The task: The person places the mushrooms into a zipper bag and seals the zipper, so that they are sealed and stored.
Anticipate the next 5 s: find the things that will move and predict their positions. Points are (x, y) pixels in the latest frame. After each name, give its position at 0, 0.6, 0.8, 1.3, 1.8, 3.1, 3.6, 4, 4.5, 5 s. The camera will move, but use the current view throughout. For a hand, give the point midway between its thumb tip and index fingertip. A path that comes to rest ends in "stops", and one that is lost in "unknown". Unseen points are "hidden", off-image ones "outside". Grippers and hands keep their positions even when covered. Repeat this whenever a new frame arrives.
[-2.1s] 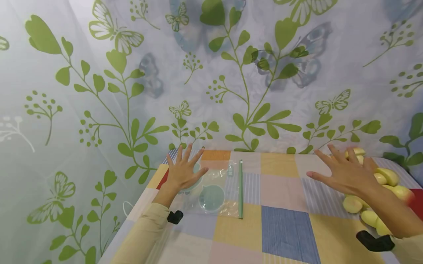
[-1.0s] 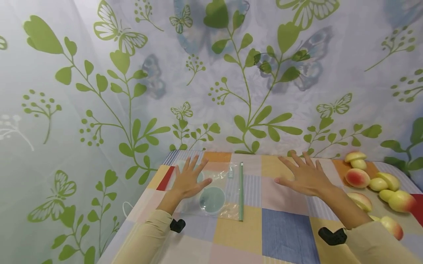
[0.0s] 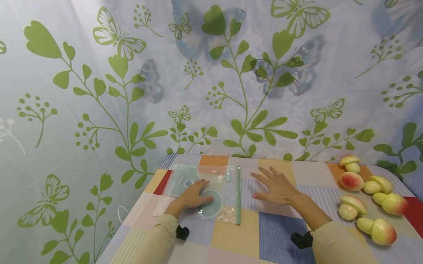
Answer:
right hand: (255, 185) (248, 192) (244, 195) (242, 199) stops

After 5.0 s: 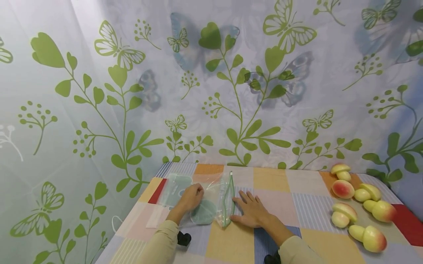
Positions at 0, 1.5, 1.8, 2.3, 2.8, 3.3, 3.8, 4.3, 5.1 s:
left hand: (205, 193) (208, 195) (210, 194) (215, 189) (216, 190) (220, 192) (216, 192) (217, 192) (220, 193)

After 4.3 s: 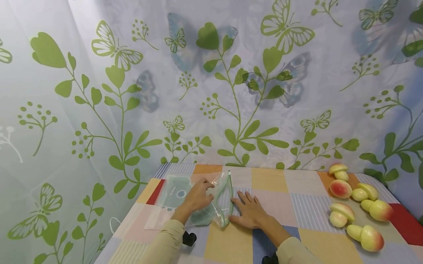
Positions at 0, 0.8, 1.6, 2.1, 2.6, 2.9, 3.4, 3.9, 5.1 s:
left hand: (216, 192) (218, 194) (218, 194) (222, 191) stops

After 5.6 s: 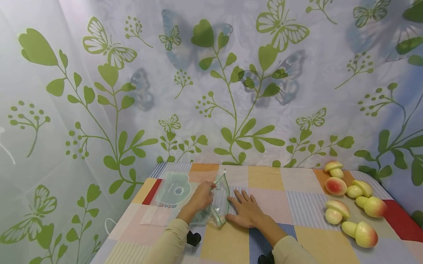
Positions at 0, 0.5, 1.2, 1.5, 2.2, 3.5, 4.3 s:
left hand: (216, 192) (216, 189) (213, 192) (217, 191) (219, 192) (217, 195) (222, 203)

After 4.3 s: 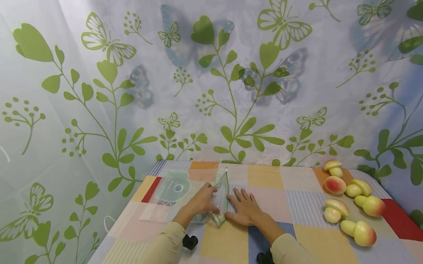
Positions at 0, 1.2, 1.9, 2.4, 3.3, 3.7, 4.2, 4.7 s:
right hand: (229, 204) (229, 205) (233, 205) (246, 202) (268, 199) (277, 200) (291, 201) (305, 205)

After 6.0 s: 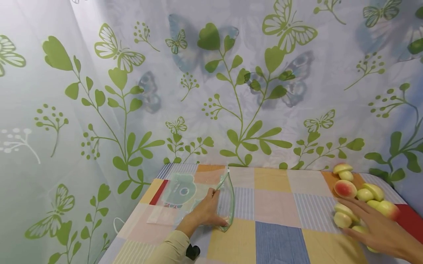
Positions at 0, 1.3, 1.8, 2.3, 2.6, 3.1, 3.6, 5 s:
yellow toy mushroom with red-tipped cap: (368, 238) hidden hidden (374, 234) (366, 228) (345, 217) (325, 210) (282, 191)

